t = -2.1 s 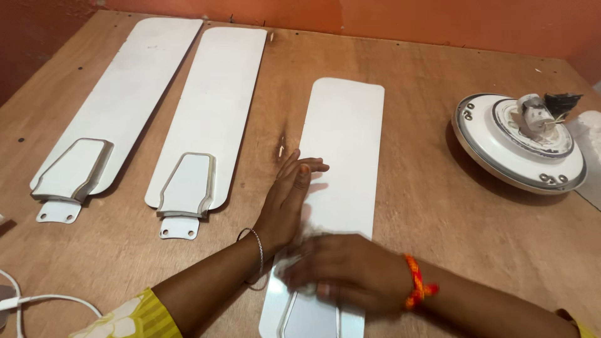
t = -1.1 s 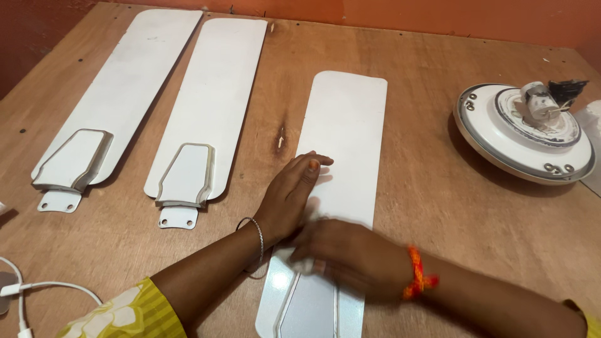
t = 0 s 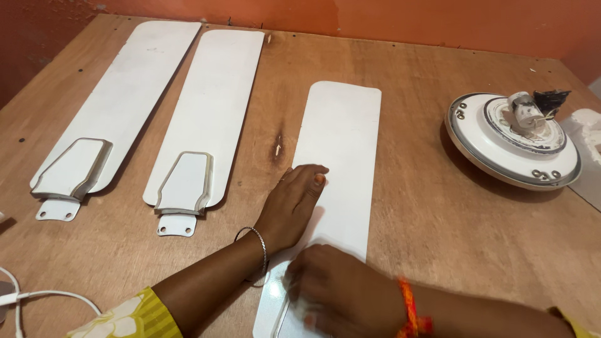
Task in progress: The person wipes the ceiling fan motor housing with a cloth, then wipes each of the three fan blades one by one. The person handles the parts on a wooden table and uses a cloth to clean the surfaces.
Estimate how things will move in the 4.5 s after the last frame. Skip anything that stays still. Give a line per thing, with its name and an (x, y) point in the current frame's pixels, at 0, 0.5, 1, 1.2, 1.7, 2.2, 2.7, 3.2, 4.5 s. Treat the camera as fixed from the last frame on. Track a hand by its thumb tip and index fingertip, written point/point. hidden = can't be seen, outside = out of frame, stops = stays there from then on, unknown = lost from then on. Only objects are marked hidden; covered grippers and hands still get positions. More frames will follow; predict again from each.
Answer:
white ceiling fan blade: (331, 195) (332, 180) (336, 170) (337, 169) (342, 176) (359, 174) (337, 157) (343, 161) (343, 157)
off-white cleaning cloth: (299, 296) (300, 260) (343, 175) (333, 208) (370, 145) (374, 146) (308, 184) (307, 250) (314, 232)
left hand: (319, 175)/(323, 173) (313, 170)/(325, 175) (355, 227)/(329, 159) (358, 226)/(326, 153) (369, 332)/(362, 242) (352, 287)/(336, 182) (272, 199)/(325, 203) (280, 191)/(337, 219) (282, 189)/(332, 208)
right hand: (314, 321)/(307, 308) (312, 271)/(293, 258) (344, 187)/(343, 171) (330, 215)/(324, 200) (370, 149)/(371, 138) (380, 159)/(380, 137) (320, 215)/(303, 193) (322, 277)/(308, 258) (320, 259)/(309, 235)

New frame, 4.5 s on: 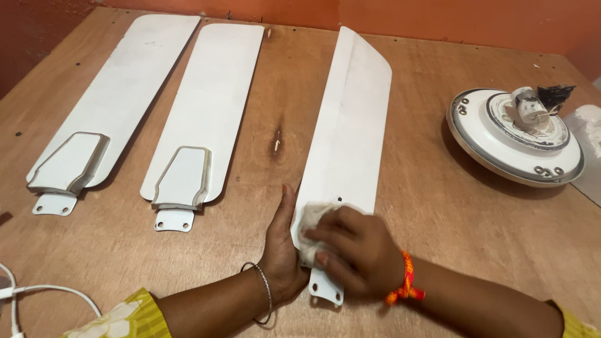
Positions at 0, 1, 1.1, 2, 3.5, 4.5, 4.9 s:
white ceiling fan blade: (346, 155) (347, 156) (348, 156) (341, 183) (305, 231) (301, 230) (304, 223)
off-white cleaning cloth: (316, 230) (312, 229) (324, 191) (352, 158) (387, 128) (409, 143) (307, 226)
left hand: (283, 188)/(334, 207) (280, 185)/(340, 209) (285, 188)/(335, 197) (253, 151)/(323, 160) (274, 165)/(319, 155) (263, 159)/(322, 155) (261, 157)/(323, 154)
right hand: (322, 257)/(311, 234) (317, 256)/(306, 233) (327, 211)/(320, 189) (360, 179)/(350, 150) (371, 149)/(384, 122) (402, 150)/(418, 152) (313, 255)/(305, 214)

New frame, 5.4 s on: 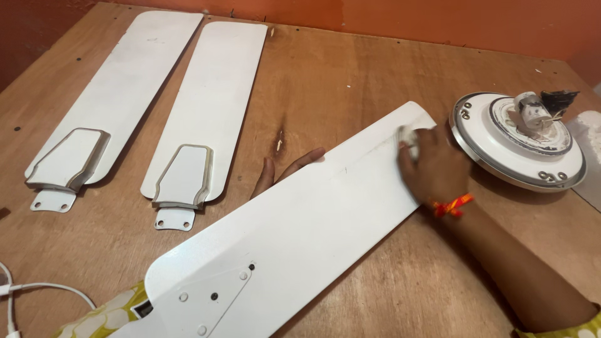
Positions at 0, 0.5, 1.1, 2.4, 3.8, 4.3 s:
white ceiling fan blade: (305, 225) (306, 222) (303, 222) (244, 246) (228, 231) (231, 244)
off-white cleaning cloth: (408, 141) (328, 208) (345, 197) (371, 153) (420, 214) (424, 201)
left hand: (268, 158)/(323, 154) (265, 158)/(323, 154) (261, 157)/(321, 155) (243, 153)/(276, 193) (244, 148)/(280, 189) (239, 149)/(278, 189)
right hand: (402, 147)/(417, 134) (337, 231)/(325, 195) (350, 248)/(338, 191) (374, 159)/(375, 149) (417, 233)/(421, 201) (424, 216)/(430, 184)

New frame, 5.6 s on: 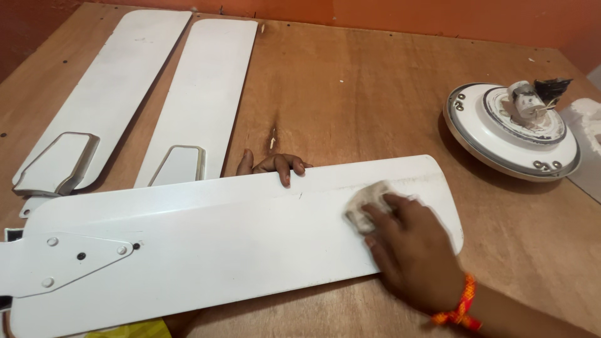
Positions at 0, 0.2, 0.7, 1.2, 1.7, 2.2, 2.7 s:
white ceiling fan blade: (239, 239) (246, 240) (240, 242) (244, 241) (246, 239) (262, 217) (301, 203)
off-white cleaning cloth: (368, 207) (299, 221) (393, 201) (389, 169) (329, 242) (365, 157) (303, 227)
left hand: (247, 149)/(282, 184) (251, 149)/(285, 182) (245, 150)/(287, 180) (247, 148)/(287, 180) (248, 148)/(282, 182) (254, 148)/(292, 168) (293, 161)/(324, 174)
right hand: (370, 239)/(368, 206) (312, 263)/(287, 227) (379, 218)/(398, 211) (397, 194)/(395, 169) (312, 311)/(329, 232) (347, 218)/(363, 153) (316, 273)/(299, 227)

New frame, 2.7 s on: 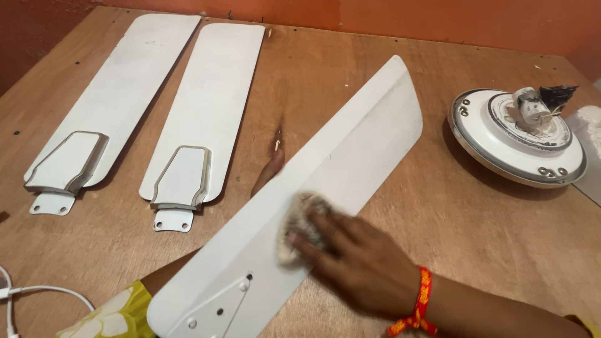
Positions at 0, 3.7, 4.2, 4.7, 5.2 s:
white ceiling fan blade: (300, 205) hidden hidden hidden (318, 201)
off-white cleaning cloth: (302, 228) (356, 156) (327, 184) (394, 129) (311, 207)
right hand: (315, 274)/(299, 227) (368, 174)/(362, 159) (340, 206)/(332, 185) (381, 149)/(388, 128) (316, 233)/(309, 202)

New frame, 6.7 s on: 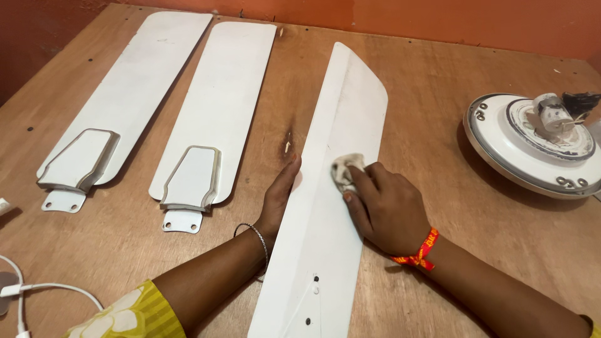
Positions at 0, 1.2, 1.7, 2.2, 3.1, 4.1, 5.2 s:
white ceiling fan blade: (327, 195) (334, 199) (339, 197) (337, 200) (336, 198) (339, 194) (352, 196)
off-white cleaning cloth: (347, 172) (361, 174) (304, 256) (370, 167) (369, 167) (355, 192) (382, 202)
left hand: (295, 158)/(322, 159) (298, 154)/(336, 167) (298, 153)/(340, 161) (299, 155)/(338, 163) (301, 157)/(335, 166) (334, 187)/(340, 149) (353, 196)/(362, 159)
right hand: (346, 199)/(349, 176) (358, 188)/(368, 179) (313, 292)/(298, 250) (365, 182)/(378, 175) (363, 179)/(379, 176) (348, 219)/(351, 177) (366, 260)/(364, 192)

